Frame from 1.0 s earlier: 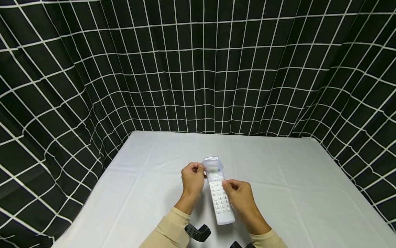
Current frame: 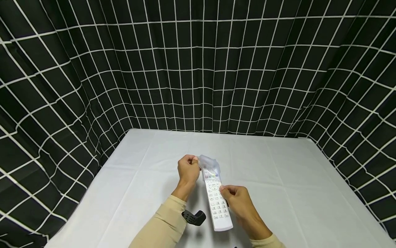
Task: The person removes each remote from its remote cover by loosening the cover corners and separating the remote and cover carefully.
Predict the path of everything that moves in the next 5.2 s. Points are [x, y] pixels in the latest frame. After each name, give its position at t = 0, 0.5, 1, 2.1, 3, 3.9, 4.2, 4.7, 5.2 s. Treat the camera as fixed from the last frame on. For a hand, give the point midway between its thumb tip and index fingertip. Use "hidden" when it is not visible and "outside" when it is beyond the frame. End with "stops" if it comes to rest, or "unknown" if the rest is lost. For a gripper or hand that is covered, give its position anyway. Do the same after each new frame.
white remote control: [216, 197] [215, 199] [216, 201] [218, 206] [237, 186] [241, 189] stops
translucent silicone remote cover: [209, 166] [208, 166] [207, 164] [200, 153] [206, 159] [208, 164] [208, 165] [210, 167] [213, 178]
left hand: [202, 159] [200, 158] [200, 157] [197, 154] [202, 159] [204, 163] [204, 164] [206, 167] [210, 177]
right hand: [222, 189] [221, 192] [221, 194] [222, 199] [245, 181] [249, 185] [251, 185] stops

